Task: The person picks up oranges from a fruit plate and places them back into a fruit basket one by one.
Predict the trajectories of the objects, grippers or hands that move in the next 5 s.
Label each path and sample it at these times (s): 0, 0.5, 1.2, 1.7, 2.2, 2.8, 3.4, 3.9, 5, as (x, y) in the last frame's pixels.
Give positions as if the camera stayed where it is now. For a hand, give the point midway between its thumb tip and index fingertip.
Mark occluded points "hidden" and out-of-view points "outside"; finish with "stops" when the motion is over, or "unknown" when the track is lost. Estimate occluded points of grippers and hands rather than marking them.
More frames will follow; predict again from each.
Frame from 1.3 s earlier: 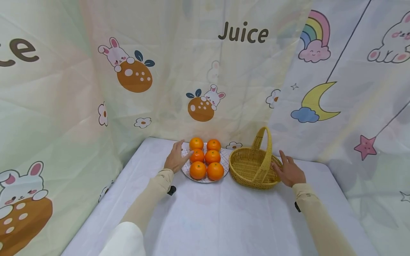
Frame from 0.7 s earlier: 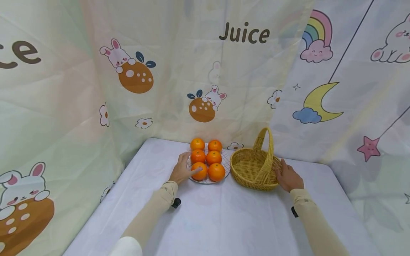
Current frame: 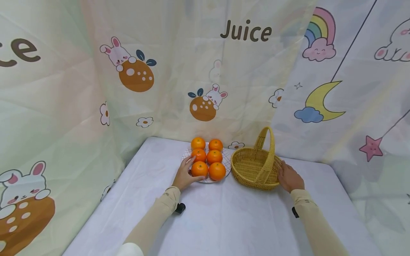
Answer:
orange: (200, 170) (200, 170) (196, 166) (200, 157) (218, 152) (234, 155) (244, 158) (250, 162) (255, 169)
left hand: (201, 167) (202, 169) (198, 166) (202, 156) (220, 152) (237, 153) (247, 157) (253, 161) (258, 171)

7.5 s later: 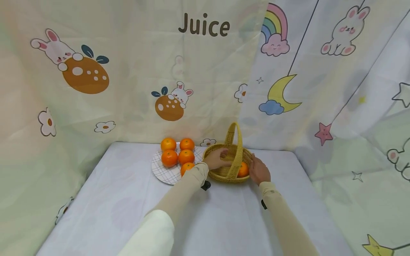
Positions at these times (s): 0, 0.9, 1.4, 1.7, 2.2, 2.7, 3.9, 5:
orange: (188, 171) (188, 171) (188, 171) (189, 172) (189, 172) (189, 166) (203, 160) (219, 163)
left hand: (232, 158) (192, 158) (191, 168) (192, 169) (191, 171) (191, 164) (205, 157) (222, 160)

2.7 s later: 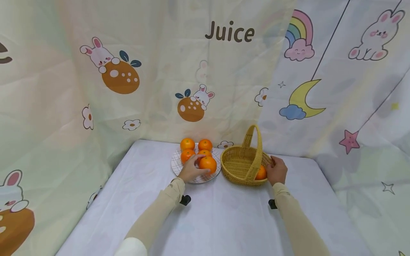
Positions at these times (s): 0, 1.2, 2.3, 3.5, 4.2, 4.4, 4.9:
orange: (208, 166) (221, 160) (237, 164) (242, 169) stops
left hand: (209, 163) (224, 157) (240, 162) (245, 169) stops

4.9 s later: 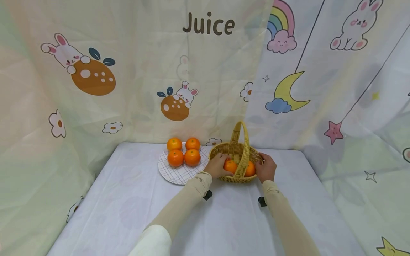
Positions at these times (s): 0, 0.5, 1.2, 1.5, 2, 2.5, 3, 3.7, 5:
left hand: (234, 167) (234, 167) (229, 162) (214, 148) (191, 141) (178, 147) (177, 153) (177, 156) (173, 149)

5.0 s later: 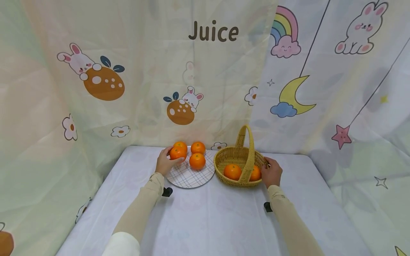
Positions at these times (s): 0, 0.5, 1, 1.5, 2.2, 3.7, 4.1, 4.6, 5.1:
orange: (178, 154) (182, 151) (199, 148) (223, 147) (242, 149) (247, 154) (244, 157) (245, 158) (250, 159)
left hand: (179, 152) (183, 148) (201, 145) (226, 144) (246, 148) (250, 154) (247, 156) stops

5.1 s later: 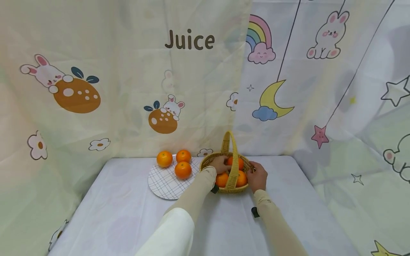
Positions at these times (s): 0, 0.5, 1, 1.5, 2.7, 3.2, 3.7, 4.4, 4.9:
left hand: (232, 164) (230, 162) (223, 159) (217, 157) (184, 159) (183, 165) (184, 168) (179, 167) (181, 165)

